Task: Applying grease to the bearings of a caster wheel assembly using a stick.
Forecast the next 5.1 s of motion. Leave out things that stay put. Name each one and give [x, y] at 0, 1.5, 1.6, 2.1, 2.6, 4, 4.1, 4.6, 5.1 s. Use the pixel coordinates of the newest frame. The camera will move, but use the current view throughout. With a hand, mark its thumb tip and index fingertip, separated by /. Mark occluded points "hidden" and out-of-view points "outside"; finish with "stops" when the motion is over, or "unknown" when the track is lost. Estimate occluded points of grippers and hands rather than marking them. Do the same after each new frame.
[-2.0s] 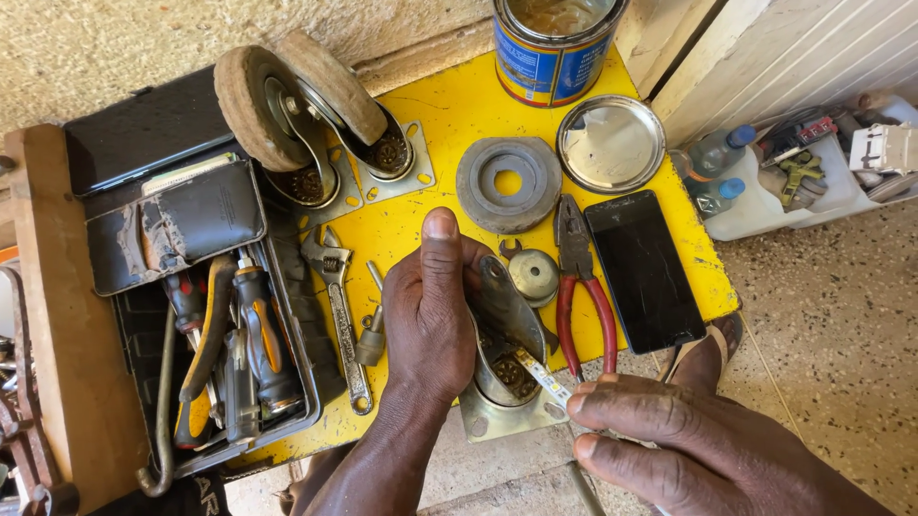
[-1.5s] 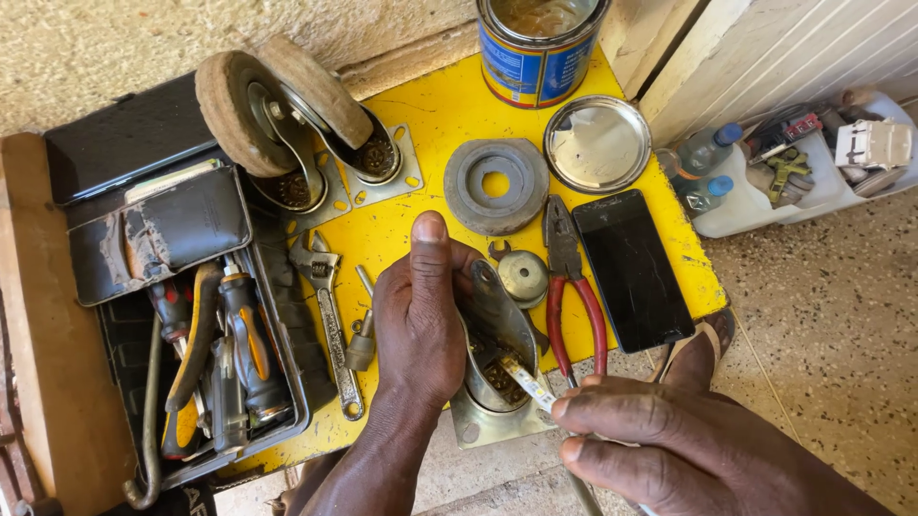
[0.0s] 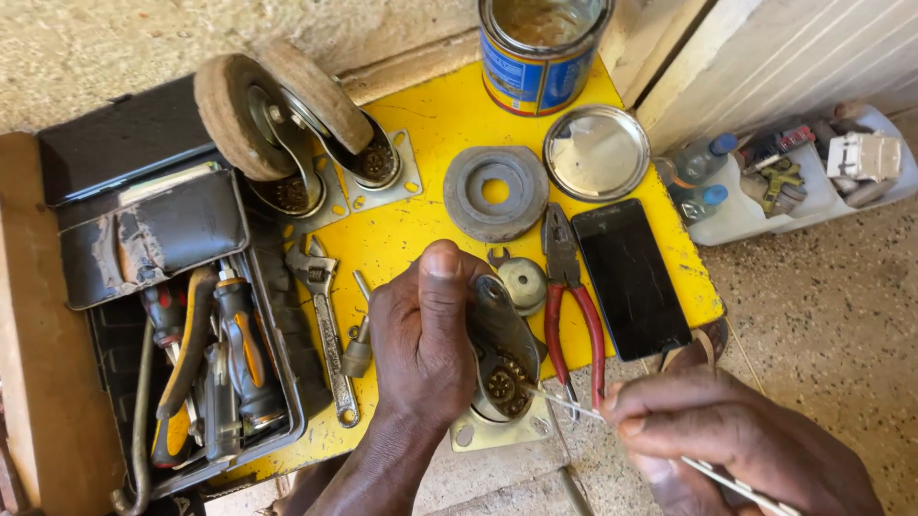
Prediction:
metal caster fork with mounting plate: [501, 367] [500, 365] [503, 362] [502, 367] [499, 374] [501, 392] [500, 392] [505, 392] [513, 405]
thin white strip applicator stick: [688, 462] [696, 423] [704, 411] [693, 441] [682, 470] [536, 433] [535, 429] [673, 460] [648, 475]
left hand: [440, 252]/[498, 299] [417, 251]/[492, 291] [418, 252]/[491, 290] [394, 277]/[494, 294] [370, 272]/[490, 292] [396, 258]/[506, 302] [400, 257]/[507, 301] [407, 270]/[514, 309] [458, 295]/[546, 341]
right hand: [638, 460]/[619, 444] [652, 439]/[624, 428] [647, 425]/[622, 411] [649, 453]/[620, 438] [649, 478]/[629, 471] outside/[578, 483] outside/[580, 470] [623, 484]/[613, 467] [617, 487]/[594, 473]

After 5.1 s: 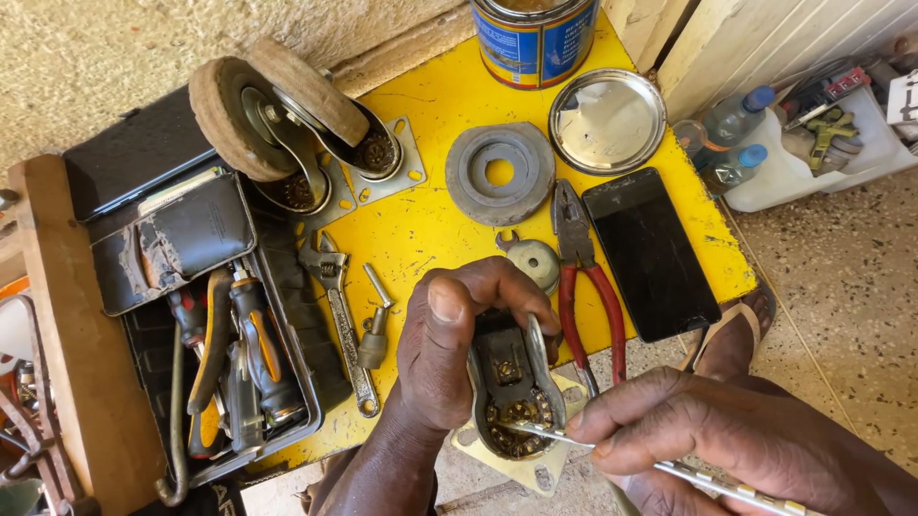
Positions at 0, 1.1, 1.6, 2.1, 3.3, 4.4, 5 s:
metal caster fork with mounting plate: [514, 398] [503, 396] [495, 394] [498, 373] [502, 362] [499, 361] [489, 373]
thin white strip applicator stick: [668, 467] [556, 463] [594, 464] [580, 435] [580, 438] [712, 358] [606, 445]
left hand: [444, 289]/[552, 329] [442, 273]/[547, 324] [420, 235]/[526, 298] [418, 219]/[508, 285] [458, 237]/[469, 301] [409, 255]/[500, 290] [368, 257]/[496, 288]
right hand: [636, 480]/[609, 465] outside outside/[663, 511] [692, 500]/[631, 449] [683, 496]/[635, 443] [681, 392]/[671, 368] outside/[638, 479]

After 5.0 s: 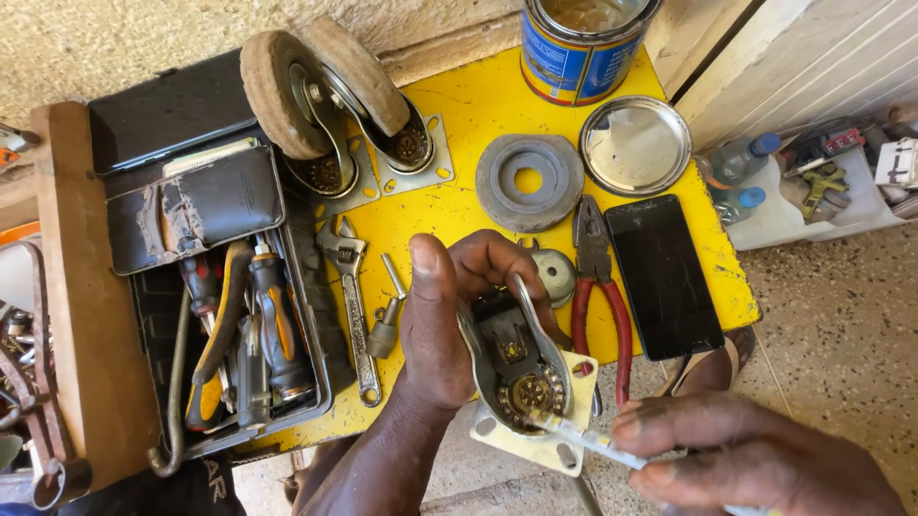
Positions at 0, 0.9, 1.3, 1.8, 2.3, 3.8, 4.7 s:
metal caster fork with mounting plate: [524, 376] [541, 393] [545, 392] [540, 392] [542, 389] [540, 389] [527, 386]
thin white strip applicator stick: [625, 457] [562, 455] [550, 441] [671, 473] [577, 446] [695, 435] [589, 458]
left hand: [420, 249]/[533, 295] [421, 261]/[550, 314] [417, 260]/[545, 310] [406, 257]/[540, 307] [404, 259]/[537, 307] [429, 266]/[544, 312] [417, 258]/[536, 305]
right hand: outside/[657, 493] outside/[600, 497] outside/[646, 405] [644, 495]/[611, 452] [624, 510]/[599, 443] [667, 456]/[641, 433] outside/[627, 476]

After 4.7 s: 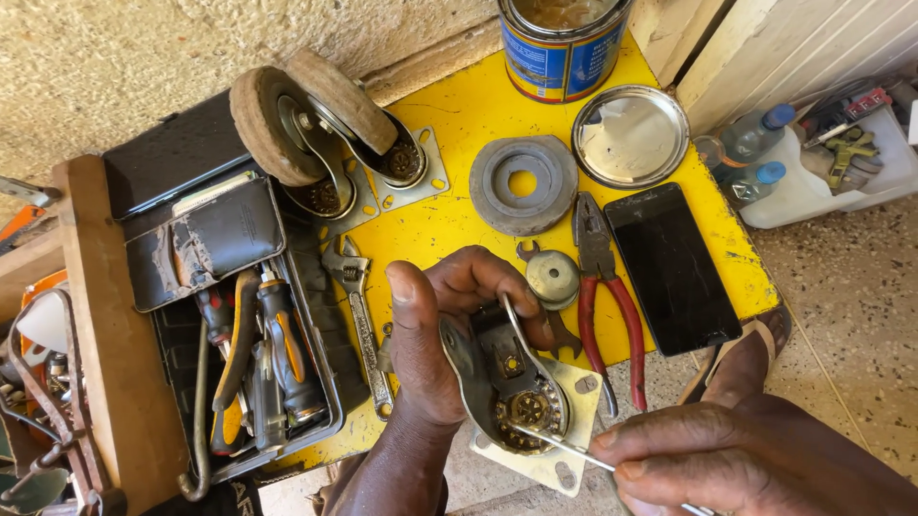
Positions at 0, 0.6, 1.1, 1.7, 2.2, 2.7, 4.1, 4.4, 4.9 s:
metal caster fork with mounting plate: [521, 393] [521, 391] [517, 393] [529, 398] [533, 370] [521, 371] [519, 366] stops
thin white strip applicator stick: [595, 460] [551, 449] [532, 458] [585, 484] [715, 401] [703, 404] [701, 399] [706, 404] [690, 416]
left hand: [398, 273]/[528, 308] [385, 271]/[518, 306] [384, 271]/[518, 307] [408, 272]/[534, 314] [463, 251]/[532, 303] [457, 228]/[475, 317] [439, 222]/[513, 298] [435, 223]/[507, 299] [428, 219]/[504, 295]
right hand: outside/[634, 477] [701, 484]/[610, 457] outside/[608, 450] [736, 510]/[657, 451] [713, 435]/[722, 398] [697, 425]/[697, 403] [776, 439]/[721, 388] [752, 436]/[695, 394] [713, 442]/[662, 390]

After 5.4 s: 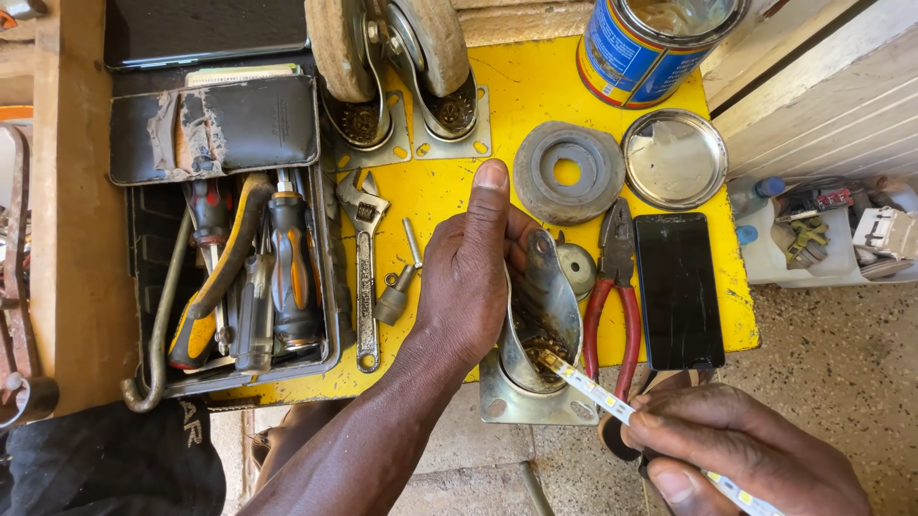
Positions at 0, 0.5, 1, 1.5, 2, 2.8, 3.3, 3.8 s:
metal caster fork with mounting plate: [542, 335] [542, 331] [552, 335] [546, 337] [556, 346] [562, 344] [555, 341] [554, 342]
thin white strip applicator stick: [631, 417] [697, 425] [683, 419] [664, 418] [617, 425] [678, 464] [715, 441] [645, 436]
left hand: [489, 168]/[542, 261] [486, 166]/[541, 258] [531, 195]/[508, 268] [525, 194]/[497, 269] [561, 215]/[528, 282] [550, 213]/[517, 279] [508, 187]/[545, 276] [505, 188]/[563, 266]
right hand: [658, 472]/[638, 417] [743, 494]/[706, 430] [693, 467]/[686, 417] outside/[672, 428] [631, 470]/[611, 439] [643, 458]/[632, 437] [666, 434]/[656, 418] outside/[651, 467]

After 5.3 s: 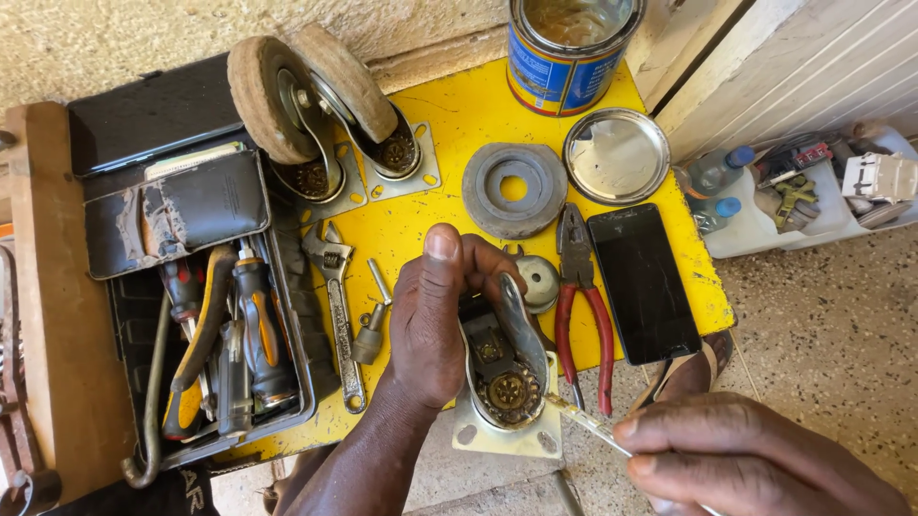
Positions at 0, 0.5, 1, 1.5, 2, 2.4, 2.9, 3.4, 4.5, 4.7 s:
metal caster fork with mounting plate: [506, 371] [506, 352] [509, 347] [518, 345] [539, 353] [568, 368] [541, 378] [538, 380] [518, 360] [518, 361]
thin white strip applicator stick: [617, 441] [660, 455] [707, 430] [722, 427] [741, 412] [747, 380] [736, 453] [731, 403] [729, 402] [737, 444]
left hand: [439, 232]/[515, 292] [438, 224]/[474, 308] [429, 225]/[486, 298] [442, 235]/[500, 290] [504, 271]/[523, 292] [568, 315]/[558, 321] [536, 271]/[510, 312] [538, 270]/[523, 309] [415, 215]/[515, 269] [416, 214]/[515, 268]
right hand: outside/[624, 465] [628, 439]/[612, 435] [644, 432]/[634, 430] [640, 420]/[633, 409] [640, 405]/[630, 404] [661, 394]/[653, 382] [627, 414]/[614, 403] [633, 411]/[621, 397] [749, 439]/[732, 405] [692, 450]/[678, 412]

